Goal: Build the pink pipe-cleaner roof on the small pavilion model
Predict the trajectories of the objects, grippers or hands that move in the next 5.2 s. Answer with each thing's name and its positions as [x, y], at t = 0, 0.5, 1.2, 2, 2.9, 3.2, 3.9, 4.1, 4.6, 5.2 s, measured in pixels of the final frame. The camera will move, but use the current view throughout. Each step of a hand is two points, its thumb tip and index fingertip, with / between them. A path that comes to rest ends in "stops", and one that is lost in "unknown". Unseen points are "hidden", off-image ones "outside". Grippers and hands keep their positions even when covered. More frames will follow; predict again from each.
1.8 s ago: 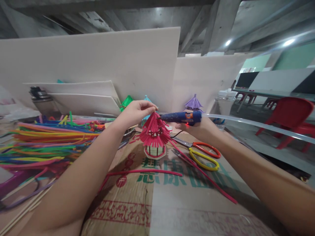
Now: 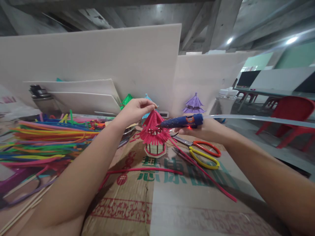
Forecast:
blue hot glue gun: hidden hidden hidden hidden hidden [193, 108] [175, 120] stops
right hand: [177, 132]/[177, 128] [177, 131]/[179, 123] [177, 129]/[180, 123] [176, 125]/[181, 120] [176, 121]/[184, 116] [185, 115]/[186, 121] [175, 126]/[176, 124] [181, 127]/[184, 127] [177, 143]/[179, 144] [163, 122]/[166, 126]

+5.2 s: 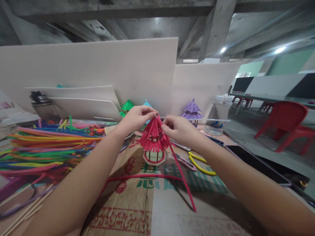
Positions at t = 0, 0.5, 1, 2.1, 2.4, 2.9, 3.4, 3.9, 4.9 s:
pink pipe cleaner: [178, 165] [180, 172] [179, 169] [174, 170] [170, 171] [167, 171] stops
left hand: [157, 113]/[156, 116] [157, 113]/[157, 116] [158, 115]/[157, 117] [157, 116]/[156, 117] [157, 116]/[157, 117] [148, 99]/[150, 109] [148, 110]/[149, 109] [158, 119]/[155, 120] [157, 120]/[154, 122]
right hand: [163, 127]/[165, 131] [162, 132]/[164, 135] [161, 130]/[163, 133] [160, 130]/[165, 136] [158, 138]/[164, 146] [156, 138]/[162, 146] [157, 137]/[161, 145] stops

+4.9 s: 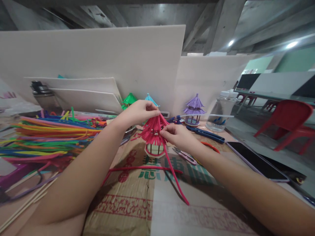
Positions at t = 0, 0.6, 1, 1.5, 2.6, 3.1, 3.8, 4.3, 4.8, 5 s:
pink-roofed pavilion model: [156, 134] [156, 134] [156, 134] [157, 133] [157, 133] [155, 134] [159, 137] stops
pink pipe cleaner: [169, 162] [171, 163] [170, 162] [168, 162] [168, 162] [168, 162] [170, 172] [171, 177] [169, 176] [155, 212]
scissors with yellow and orange handles: [206, 146] [206, 146] [206, 146] [206, 146] [213, 142] [217, 139] [202, 150] [201, 151] stops
left hand: [161, 114]/[157, 116] [163, 113]/[158, 116] [163, 114]/[158, 116] [160, 107]/[158, 113] [161, 106]/[159, 110] [161, 106]/[160, 111] [169, 110]/[168, 115] [172, 111]/[171, 115] [171, 110]/[170, 115] [169, 109]/[168, 115]
right hand: [160, 132]/[162, 139] [160, 129]/[161, 136] [161, 129]/[165, 138] [177, 129]/[178, 133] unknown

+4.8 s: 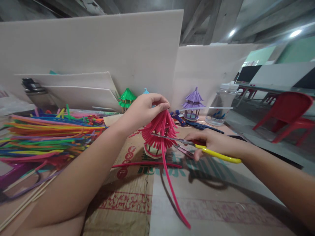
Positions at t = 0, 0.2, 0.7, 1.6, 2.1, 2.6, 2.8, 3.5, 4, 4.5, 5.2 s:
pink-roofed pavilion model: [158, 134] [158, 133] [154, 128] [155, 129] [154, 128] [156, 129] [156, 129] [156, 129] [156, 130] [158, 128] [159, 129]
pink pipe cleaner: [167, 172] [154, 207] [154, 207] [154, 207] [154, 207] [154, 207] [154, 207] [154, 207] [154, 207] [154, 207] [156, 212]
scissors with yellow and orange handles: [198, 146] [198, 147] [194, 134] [195, 141] stops
left hand: [169, 104]/[167, 110] [167, 104]/[166, 109] [158, 101]/[156, 106] [159, 105]/[157, 109] [157, 105]/[157, 106] [159, 108]/[160, 109] stops
right hand: [191, 160]/[187, 152] [191, 160]/[188, 151] [187, 134]/[190, 132] [161, 117]/[156, 116] [167, 117]/[159, 110] [167, 118]/[157, 108] [166, 117]/[160, 111] [164, 122]/[162, 122] [164, 120]/[165, 122] [171, 111]/[171, 117] [145, 199]/[157, 188]

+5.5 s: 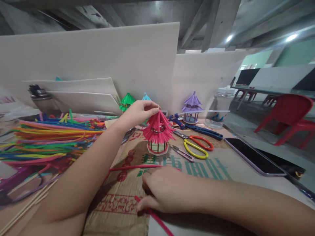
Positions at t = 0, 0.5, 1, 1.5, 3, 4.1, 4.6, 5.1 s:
blue hot glue gun: [175, 119] [175, 119] [175, 119] [175, 119] [195, 104] [178, 122] stops
pink pipe cleaner: [157, 220] [185, 195] [196, 183] stops
right hand: [137, 210]/[150, 193] [152, 166]/[155, 168] [178, 132]/[187, 136] [183, 125]/[184, 122] [182, 111]/[180, 114] [170, 131]/[170, 125] [170, 131]/[172, 126] [171, 131]/[169, 123]

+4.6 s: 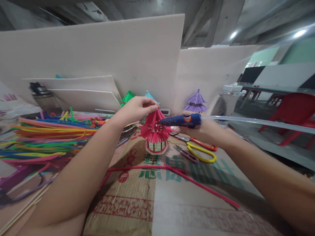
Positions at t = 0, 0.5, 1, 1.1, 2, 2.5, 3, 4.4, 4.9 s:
blue hot glue gun: [183, 121] [183, 121] [184, 120] [184, 120] [186, 117] [187, 115] [186, 118] [183, 121] [184, 120]
right hand: [174, 130]/[176, 125] [175, 130]/[173, 122] [175, 130]/[179, 126] [174, 130]/[179, 126] [176, 126]/[180, 122] [174, 124]/[182, 120] [176, 127]/[182, 125] stops

